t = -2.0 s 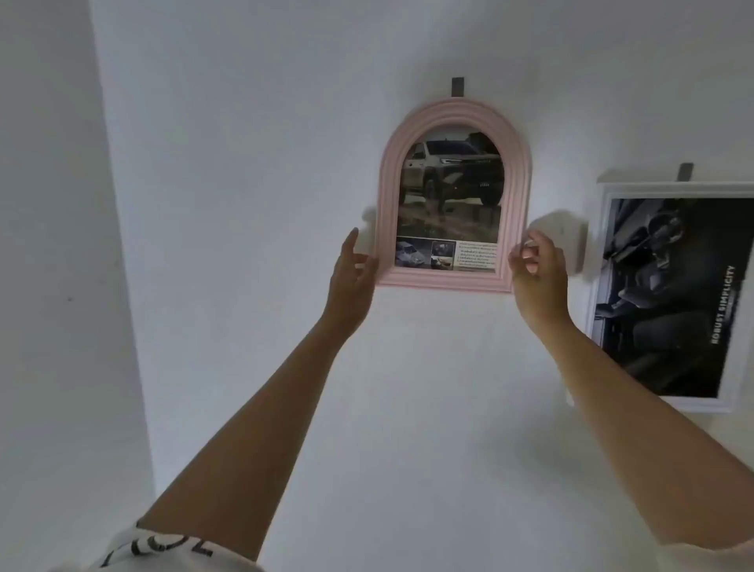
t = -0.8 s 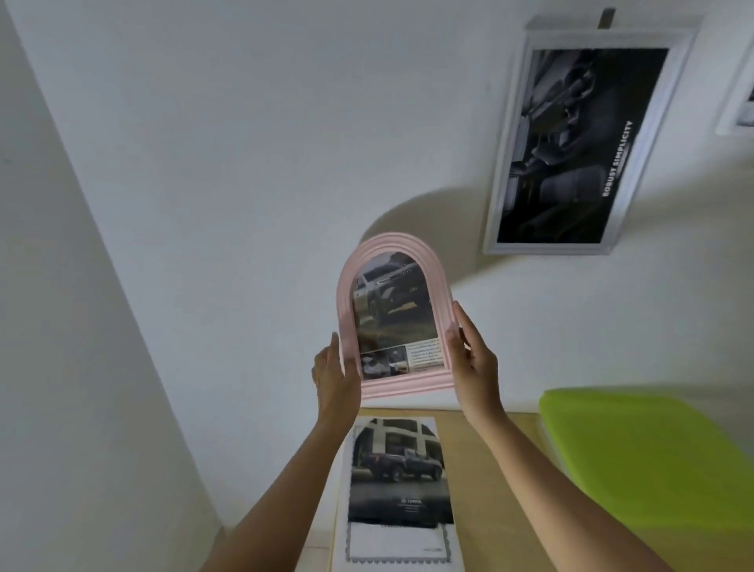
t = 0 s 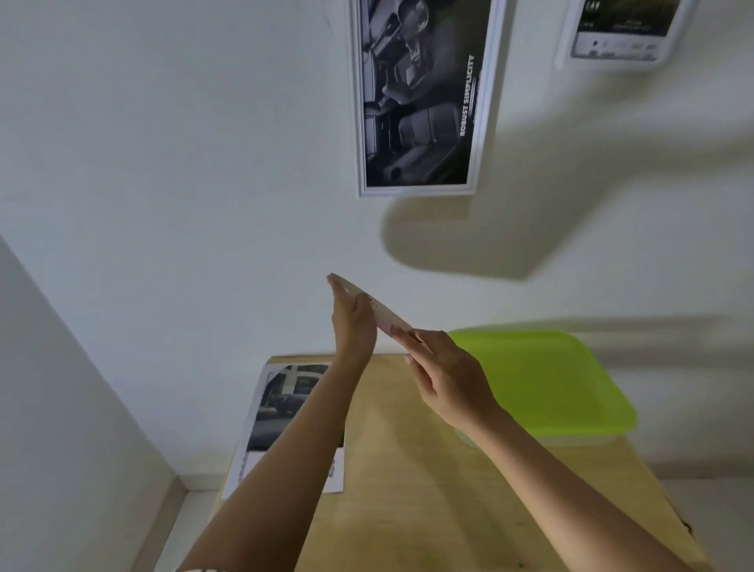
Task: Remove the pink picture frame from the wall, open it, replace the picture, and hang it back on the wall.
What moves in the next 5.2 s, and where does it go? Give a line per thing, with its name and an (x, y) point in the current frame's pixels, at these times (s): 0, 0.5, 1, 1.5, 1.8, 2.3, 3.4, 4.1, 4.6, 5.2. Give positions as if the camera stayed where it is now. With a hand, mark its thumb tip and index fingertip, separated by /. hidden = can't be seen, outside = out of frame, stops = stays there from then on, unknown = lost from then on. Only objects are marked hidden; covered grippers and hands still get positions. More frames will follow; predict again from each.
pink arched picture frame: (382, 315) (341, 386) (364, 483) (387, 482) (390, 481) (391, 481) (390, 480) (391, 480) (390, 489) (384, 495)
brown arched backing board: hidden (342, 384) (365, 485) (388, 485) (391, 484) (392, 485) (397, 492) (400, 489) (402, 497) (450, 523)
left hand: (360, 296)/(330, 275) (280, 355)/(274, 340) (317, 466)/(315, 436) (355, 463)/(333, 437) (359, 464)/(339, 437) (355, 469)/(334, 447) (382, 565)/(340, 498) (380, 566)/(338, 498) outside/(337, 499) outside/(333, 508)
right hand: (411, 355)/(393, 326) (394, 373)/(399, 356) (414, 481)/(417, 458) (437, 501)/(446, 474) (435, 503)/(447, 477) (432, 492)/(439, 465) (383, 425)/(391, 416) (391, 424)/(396, 412) (431, 469)/(455, 452) (487, 512)/(504, 490)

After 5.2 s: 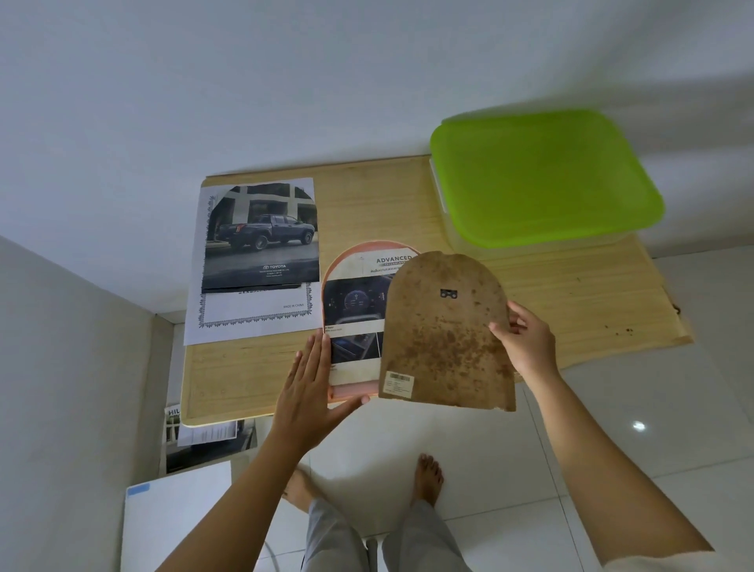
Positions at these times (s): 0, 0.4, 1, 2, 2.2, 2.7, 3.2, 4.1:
brown arched backing board: (448, 333) (456, 334) (515, 336) (511, 341) (515, 346) stops
arched picture of a white truck with dashboard photos on the reverse: (365, 318) (365, 318) (365, 318) (365, 318) (371, 305) (361, 305) (355, 312) (508, 312)
left hand: (366, 393)/(326, 337) (367, 393)/(327, 338) (363, 393)/(330, 340) (350, 377)/(319, 332) (351, 351)/(318, 312) (358, 352)/(322, 313) (357, 356)/(322, 315) (422, 314)/(403, 292)
right hand: (490, 321)/(507, 299) (409, 329)/(428, 286) (471, 347)/(484, 298) (450, 337)/(457, 294) (395, 295)/(397, 261) (373, 289)/(392, 246) (396, 308)/(409, 267) (510, 318)/(512, 272)

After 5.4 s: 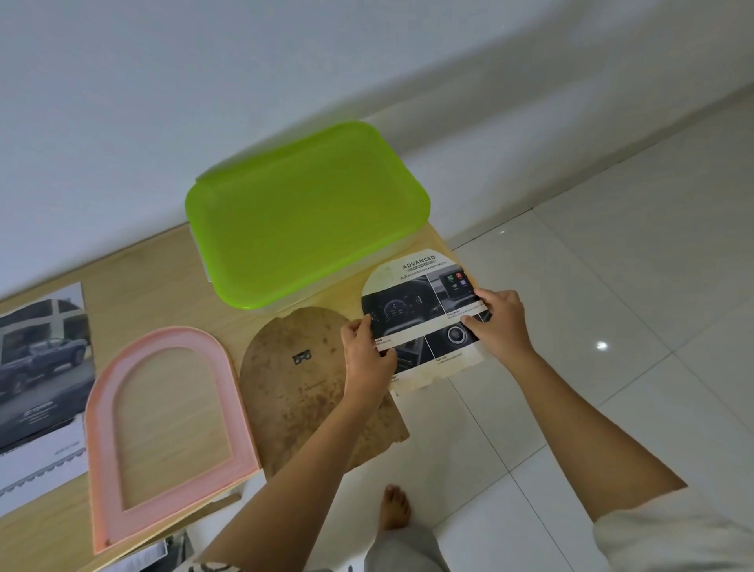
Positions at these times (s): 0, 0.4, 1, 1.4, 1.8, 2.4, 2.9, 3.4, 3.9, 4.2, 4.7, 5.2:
arched picture of a white truck with dashboard photos on the reverse: (424, 321) (425, 318) (441, 305) stops
arched picture of a dark blue Toyota pickup: (38, 372) (38, 372) (38, 372) (45, 373) (58, 368) (46, 369) (42, 368) outside (23, 359) (69, 363) (175, 416) (183, 418)
left hand: (391, 347)/(372, 313) (375, 341)/(359, 308) (31, 417)/(28, 399) outside (16, 413)/outside (14, 411)/outside (18, 411)/outside outside outside outside (67, 440)/(89, 414) (111, 445)/(93, 420)
right hand: (465, 316)/(475, 290) (456, 316)/(465, 294) (82, 383)/(82, 349) (18, 362)/(33, 299) (5, 368)/(36, 303) outside/(25, 309) (26, 383)/(54, 334) outside/(8, 326) (8, 375)/(6, 334) (84, 364)/(98, 324) (198, 396)/(196, 357) (204, 416)/(216, 366)

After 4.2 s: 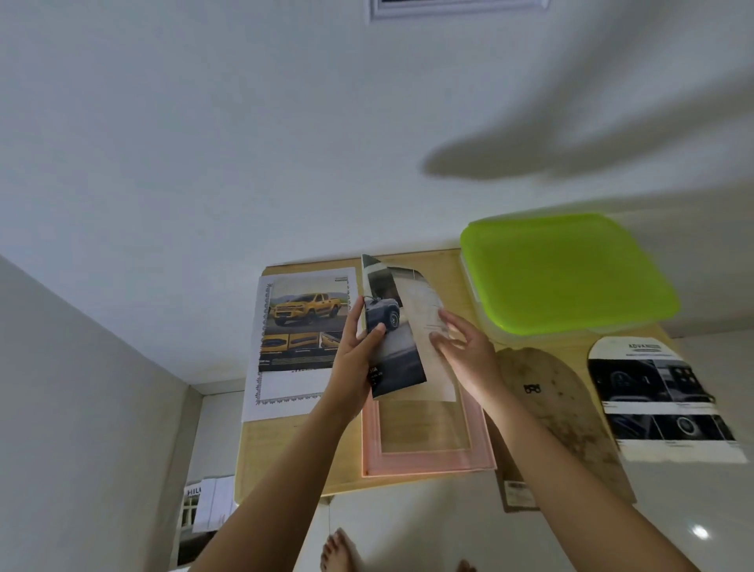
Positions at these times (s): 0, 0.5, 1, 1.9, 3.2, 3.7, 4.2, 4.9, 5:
brown arched backing board: (554, 427) (554, 427) (554, 427) (554, 427) (539, 426) (545, 421) (593, 431) (433, 416) (425, 413)
arched picture of a dark blue Toyota pickup: (404, 330) (438, 402) (425, 406) (418, 404) (418, 402) (418, 402) (418, 402) (418, 402) hidden
left hand: (384, 329)/(371, 296) (390, 386)/(397, 373) (383, 404)/(368, 379) (384, 406)/(363, 378) (551, 420)/(515, 394) (560, 415)/(523, 385) (590, 412)/(547, 378) (384, 399)/(366, 380) (376, 397)/(359, 378)
right hand: (431, 335)/(438, 310) (473, 392)/(473, 361) (462, 411)/(473, 374) (443, 406)/(459, 370) (560, 377)/(561, 355) (566, 367)/(561, 348) (630, 384)/(623, 356) (475, 387)/(476, 365) (470, 394)/(473, 373)

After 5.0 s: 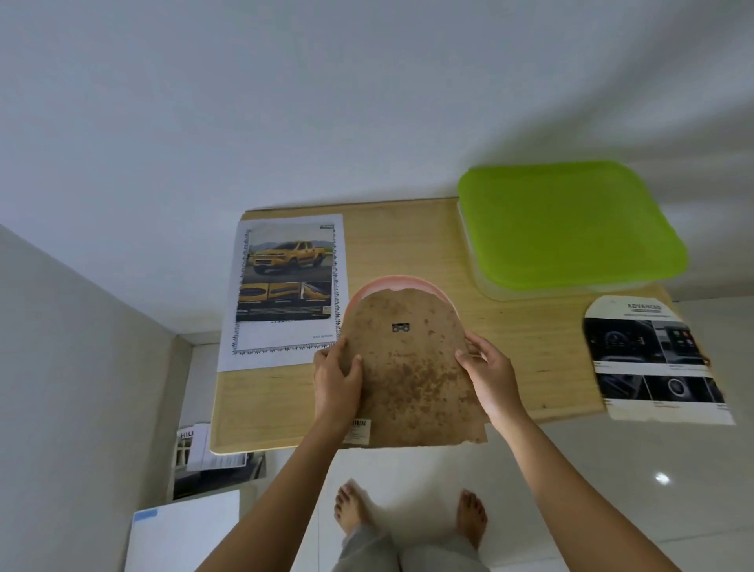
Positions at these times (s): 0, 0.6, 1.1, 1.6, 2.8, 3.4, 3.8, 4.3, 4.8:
pink arched picture frame: (406, 354) (406, 354) (406, 354) (404, 351) (405, 351) (403, 352) (403, 352) (404, 331) (408, 235)
brown arched backing board: (409, 370) (407, 360) (406, 359) (406, 350) (405, 351) (403, 351) (403, 352) (404, 331) (414, 253)
left hand: (358, 352)/(342, 332) (372, 361)/(351, 334) (377, 365)/(343, 335) (374, 355)/(344, 327) (377, 377)/(349, 341) (376, 390)/(346, 350) (375, 386)/(347, 350) (380, 354)/(353, 326) (423, 156)/(357, 135)
right hand: (457, 352)/(462, 331) (455, 344)/(464, 321) (444, 353)/(461, 323) (436, 344)/(450, 314) (425, 396)/(454, 333) (421, 396)/(454, 336) (437, 384)/(462, 337) (448, 342)/(456, 303) (439, 244)/(431, 204)

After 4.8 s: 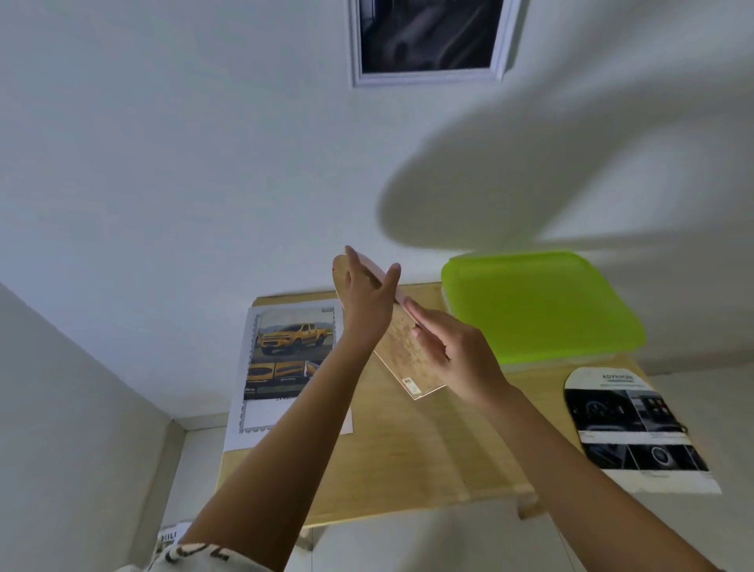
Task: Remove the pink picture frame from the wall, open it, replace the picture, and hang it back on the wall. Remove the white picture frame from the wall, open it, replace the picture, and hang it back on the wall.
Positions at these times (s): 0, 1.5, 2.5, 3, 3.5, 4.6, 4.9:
pink arched picture frame: (392, 321) (247, 112) outside outside outside outside outside
arched picture of a dark blue Toyota pickup: hidden (254, 121) outside outside outside outside outside
left hand: (400, 261)/(351, 244) (156, 127)/(131, 100) outside outside outside outside outside
right hand: (417, 328)/(409, 296) (324, 100)/(331, 55) outside outside outside outside outside

